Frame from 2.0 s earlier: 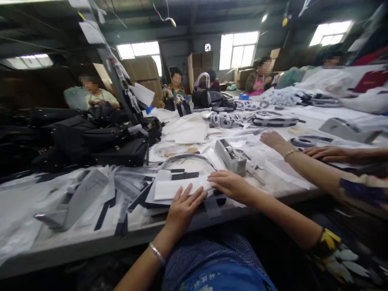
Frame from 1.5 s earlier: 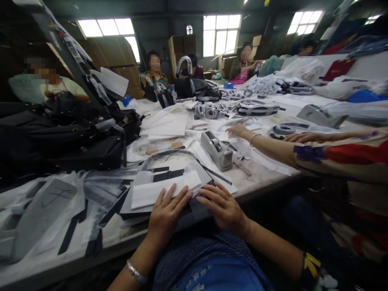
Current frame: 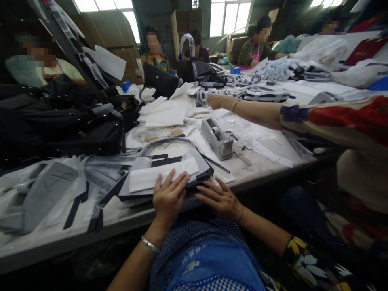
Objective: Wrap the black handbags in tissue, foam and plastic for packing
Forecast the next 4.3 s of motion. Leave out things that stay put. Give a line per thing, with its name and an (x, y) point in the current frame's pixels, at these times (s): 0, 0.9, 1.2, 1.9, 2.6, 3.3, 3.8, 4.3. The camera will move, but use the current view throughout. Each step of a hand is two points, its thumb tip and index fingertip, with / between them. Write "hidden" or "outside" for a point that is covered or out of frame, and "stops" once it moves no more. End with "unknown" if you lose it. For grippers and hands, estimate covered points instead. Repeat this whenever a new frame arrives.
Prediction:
translucent plastic strip: (192, 168) (199, 214) (196, 212) (191, 176) (193, 176) (190, 170) stops
right hand: (211, 197)/(197, 195) (204, 226)/(194, 223) (199, 220)/(191, 219) (189, 170)/(184, 171) (184, 164)/(183, 152) (213, 131)/(217, 136) (229, 129)/(229, 138) (229, 146)/(231, 153)

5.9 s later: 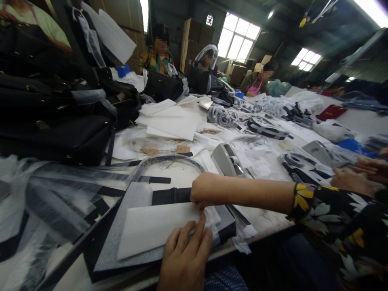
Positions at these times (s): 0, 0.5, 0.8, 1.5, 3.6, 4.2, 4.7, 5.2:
black handbag wrapped in white foam: (162, 226) (166, 226) (167, 225) (169, 225) hidden hidden (169, 227) (180, 226)
translucent plastic strip: (212, 222) (210, 217) (209, 217) (210, 217) hidden hidden (211, 214) (209, 218)
left hand: (208, 247)/(210, 232) (206, 242)/(210, 231) stops
right hand: (199, 211)/(199, 203) (198, 206)/(199, 190) (198, 205)/(194, 190) (195, 186)/(193, 185) (193, 189)/(192, 184) (190, 202)/(190, 193) (212, 253)/(206, 224) (218, 246)/(204, 234)

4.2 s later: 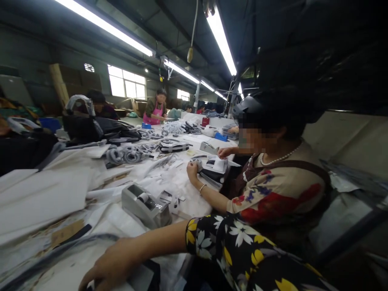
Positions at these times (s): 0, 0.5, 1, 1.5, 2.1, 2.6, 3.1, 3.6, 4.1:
translucent plastic strip: hidden hidden hidden outside outside (157, 270) outside outside outside

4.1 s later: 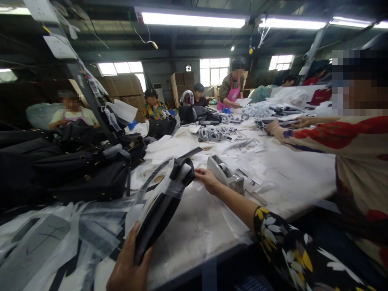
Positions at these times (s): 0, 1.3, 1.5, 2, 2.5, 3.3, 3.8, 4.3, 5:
black handbag wrapped in white foam: (162, 206) (197, 229) (201, 236) (202, 232) (198, 230) (208, 233) (203, 233) (198, 233) (203, 229)
translucent plastic strip: (173, 188) (227, 220) (229, 223) (234, 230) hidden hidden hidden hidden (232, 223)
translucent plastic strip: (207, 242) hidden hidden (177, 201) (156, 242) (184, 266) hidden hidden (175, 258)
left hand: (145, 241)/(134, 224) (175, 267)/(188, 251) (181, 277)/(194, 259) (180, 275)/(193, 256) (180, 270)/(192, 252) (184, 270)/(191, 255) unknown
right hand: (190, 172)/(188, 173) (186, 192)/(189, 191) (181, 189)/(187, 188) (176, 184)/(182, 184) (186, 239)/(176, 231) (195, 261)/(187, 229) unknown

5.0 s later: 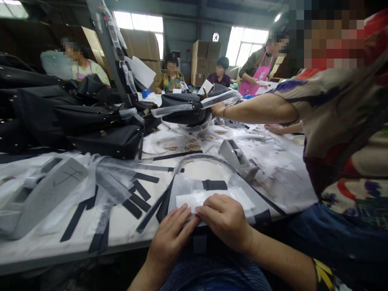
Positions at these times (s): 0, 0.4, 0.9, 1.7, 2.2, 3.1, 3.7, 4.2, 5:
black handbag wrapped in white foam: (213, 202) (212, 202) (211, 204) (208, 201) (214, 196) (215, 199) (212, 197) (207, 199) (205, 196)
translucent plastic strip: (244, 204) (243, 207) (242, 207) (239, 189) (242, 197) (242, 200) (241, 192) (238, 193) (235, 196)
translucent plastic strip: (199, 218) (200, 222) (197, 213) (209, 233) (212, 244) (207, 270) (207, 249) (192, 206) (177, 197)
right hand: (200, 210)/(199, 213) (198, 227)/(200, 229) (193, 185)/(199, 190) (195, 194)/(187, 180) (229, 258)/(219, 254) (208, 288)/(199, 281) (201, 219)/(192, 210) (185, 187)/(188, 191) (212, 254)/(200, 258)

